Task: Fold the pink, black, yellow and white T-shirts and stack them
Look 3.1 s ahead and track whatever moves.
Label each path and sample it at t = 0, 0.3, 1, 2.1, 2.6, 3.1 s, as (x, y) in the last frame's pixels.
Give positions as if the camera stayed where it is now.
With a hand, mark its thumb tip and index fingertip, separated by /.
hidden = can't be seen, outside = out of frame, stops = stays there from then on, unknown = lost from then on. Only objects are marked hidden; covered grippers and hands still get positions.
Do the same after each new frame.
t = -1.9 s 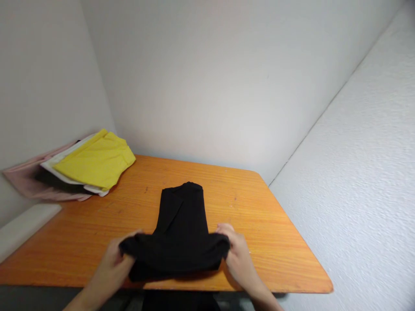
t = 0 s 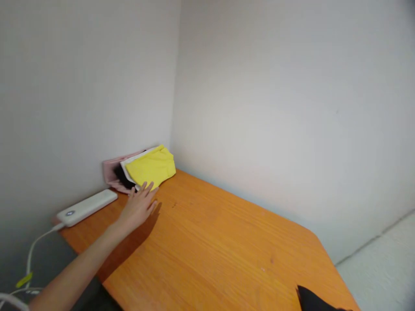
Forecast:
yellow T-shirt: (152, 167) (154, 168) (195, 258) (192, 283) (200, 270) (204, 262)
left hand: (159, 202)/(161, 192) (158, 186)/(156, 178) (157, 265)/(171, 270) unknown

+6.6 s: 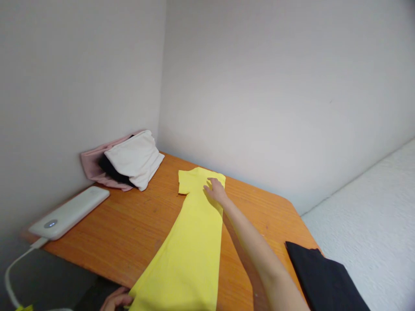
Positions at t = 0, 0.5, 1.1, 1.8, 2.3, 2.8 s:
yellow T-shirt: (191, 246) (193, 245) (193, 226) (197, 223) (192, 244) (214, 253)
right hand: (205, 187)/(207, 180) (197, 192)/(204, 180) unknown

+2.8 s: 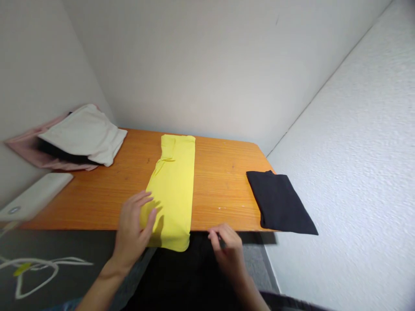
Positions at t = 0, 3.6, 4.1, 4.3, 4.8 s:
white T-shirt: (88, 135) (88, 135) (81, 133) (128, 136) (181, 180)
left hand: (154, 212)/(153, 200) (154, 143)/(149, 137) (119, 139)/(114, 136) (133, 145)/(139, 141) (200, 207)/(196, 200)

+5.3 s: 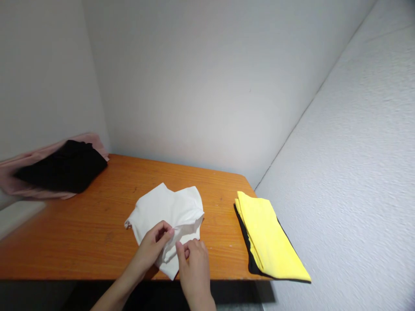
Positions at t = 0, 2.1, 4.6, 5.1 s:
white T-shirt: (167, 220) (161, 225) (144, 218) (140, 227)
left hand: (176, 230)/(171, 237) (123, 150)/(111, 125) (130, 249)/(132, 249) unknown
right hand: (181, 246)/(182, 257) (214, 165)/(232, 149) (178, 145)/(179, 148) (150, 178)/(152, 172)

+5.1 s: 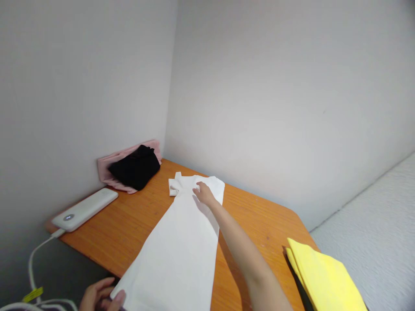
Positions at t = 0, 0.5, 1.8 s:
white T-shirt: (182, 242) (185, 246) (188, 235)
right hand: (194, 191)/(196, 185) (183, 199)/(194, 189) (213, 191)/(212, 184)

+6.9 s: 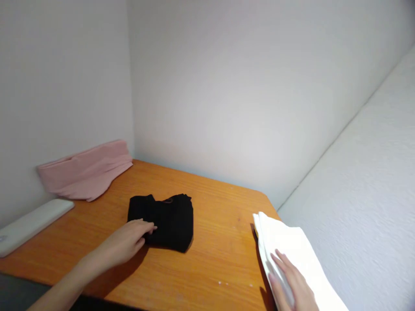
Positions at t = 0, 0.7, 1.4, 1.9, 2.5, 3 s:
black T-shirt with heart print: (163, 221) (177, 260) outside (178, 258) (177, 248) (173, 254)
left hand: (145, 235)/(155, 233) (162, 261)/(161, 249) (108, 159)/(108, 145) (166, 237)/(170, 219) outside/(230, 298) (207, 306)/(215, 299)

